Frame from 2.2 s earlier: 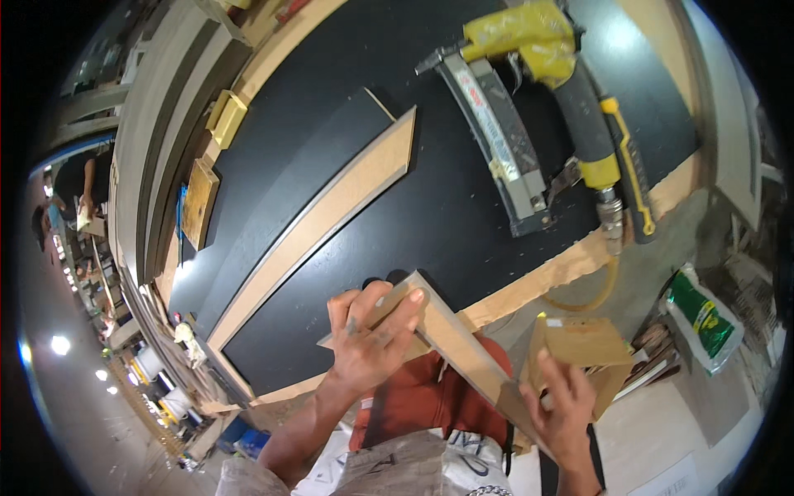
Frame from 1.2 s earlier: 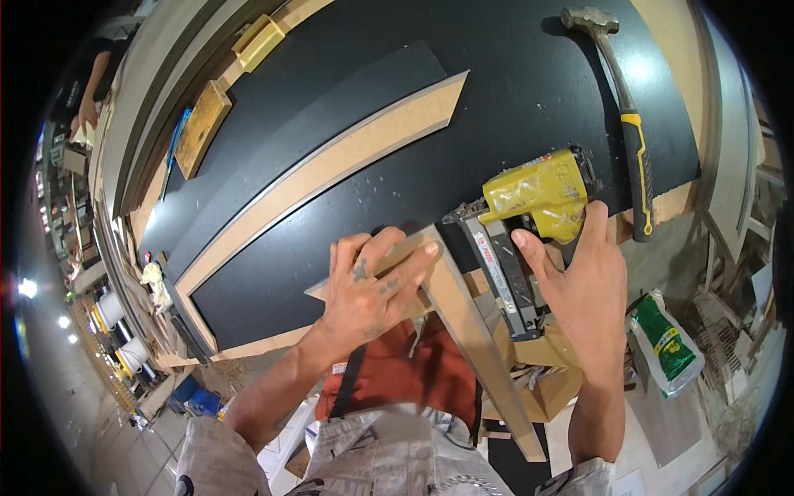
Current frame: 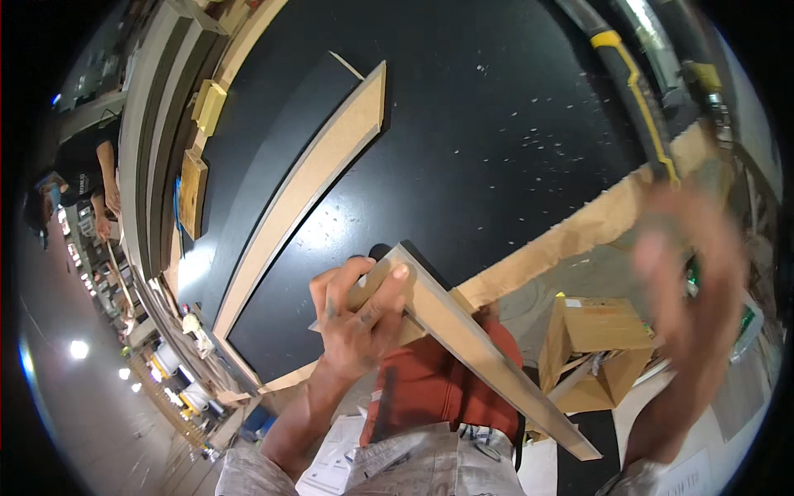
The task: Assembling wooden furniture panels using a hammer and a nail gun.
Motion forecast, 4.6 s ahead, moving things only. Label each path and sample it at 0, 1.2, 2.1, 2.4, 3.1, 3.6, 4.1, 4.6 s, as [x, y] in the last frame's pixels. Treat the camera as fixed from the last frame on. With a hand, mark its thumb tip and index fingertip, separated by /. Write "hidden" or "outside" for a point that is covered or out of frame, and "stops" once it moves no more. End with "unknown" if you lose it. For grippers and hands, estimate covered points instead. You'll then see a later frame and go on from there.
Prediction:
L-shaped wooden frame piece: [469, 341] [359, 341] [354, 342] [371, 331] [401, 328] [367, 294] [364, 286] [367, 260]
L-shaped wooden frame piece: [283, 211] [283, 211] [283, 211] [279, 266] [313, 241] [287, 216] [257, 224] [256, 220]
left hand: [395, 296]/[404, 269] [324, 378]/[294, 347] [323, 377]/[297, 351] [313, 385]/[292, 358] [303, 387]/[285, 362] [305, 374]/[277, 342] [410, 165]/[368, 99] [412, 155]/[391, 118]
right hand: [641, 244]/[661, 195] [404, 321]/[403, 317] [468, 308]/[481, 320] [464, 229]/[488, 144] [456, 218]/[482, 144] [461, 227]/[457, 166] [454, 232]/[450, 171] [451, 236]/[445, 182]

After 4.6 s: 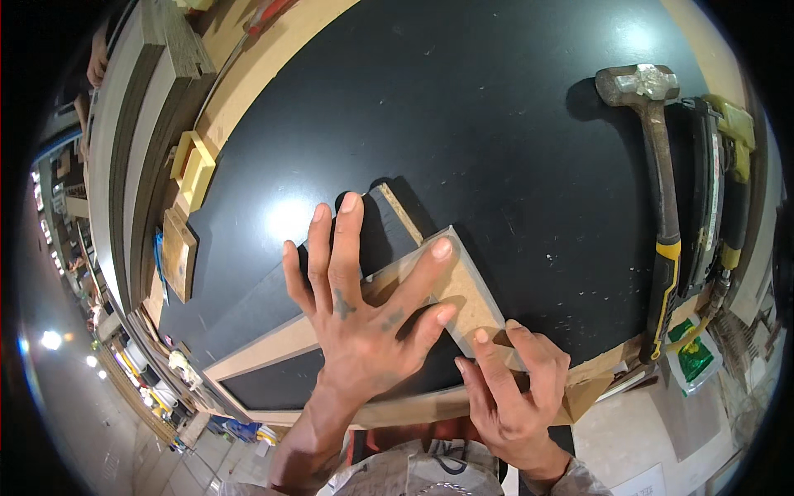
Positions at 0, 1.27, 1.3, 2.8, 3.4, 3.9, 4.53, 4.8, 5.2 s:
yellow pneumatic nail gun: [723, 167] [723, 167] [723, 167] [586, 195] [590, 201] [603, 195] [478, 459] [373, 453] [330, 429]
hammer with black and yellow handle: [667, 229] [650, 173] [646, 121] outside outside outside hidden hidden hidden
L-shaped wooden frame piece: [409, 408] [414, 425] [413, 428] hidden [401, 422] [393, 426] [317, 415] [306, 416] [309, 415]
L-shaped wooden frame piece: [279, 345] [285, 336] [286, 336] hidden [285, 339] [275, 341] [284, 289] [274, 309] [249, 311]
left hand: [453, 307]/[431, 249] [448, 289]/[446, 242] [446, 289]/[444, 241] unknown
right hand: [470, 366]/[480, 338] [673, 89]/[691, 94] [666, 72]/[671, 80] [575, 235]/[643, 216] [580, 234]/[641, 213] [610, 247]/[647, 207] [493, 479]/[490, 455] [376, 470]/[378, 456] [300, 420]/[312, 419]

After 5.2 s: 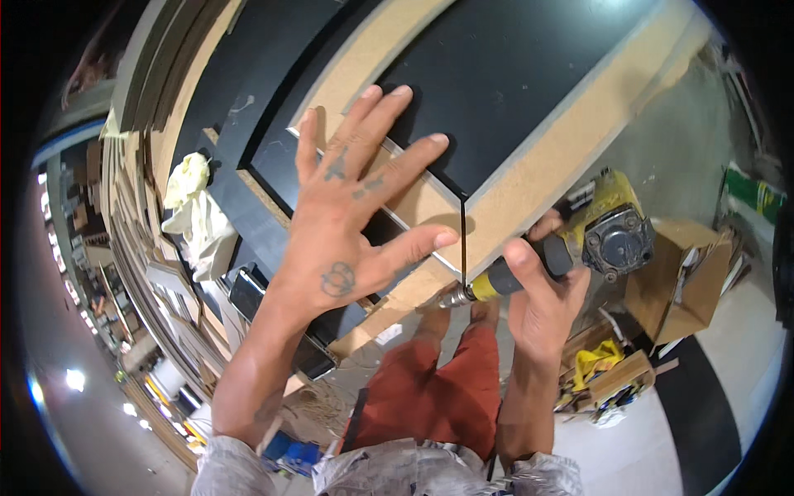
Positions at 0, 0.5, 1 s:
yellow pneumatic nail gun: [589, 236] [585, 262] [571, 280]
L-shaped wooden frame piece: [571, 139] [541, 159] [515, 178]
L-shaped wooden frame piece: [385, 31] [378, 50] [374, 77]
left hand: [448, 242]/[435, 146] [446, 239]/[440, 138] [455, 232]/[450, 128]
right hand: [510, 249]/[536, 238] [501, 233]/[519, 236] [498, 221]/[504, 244]

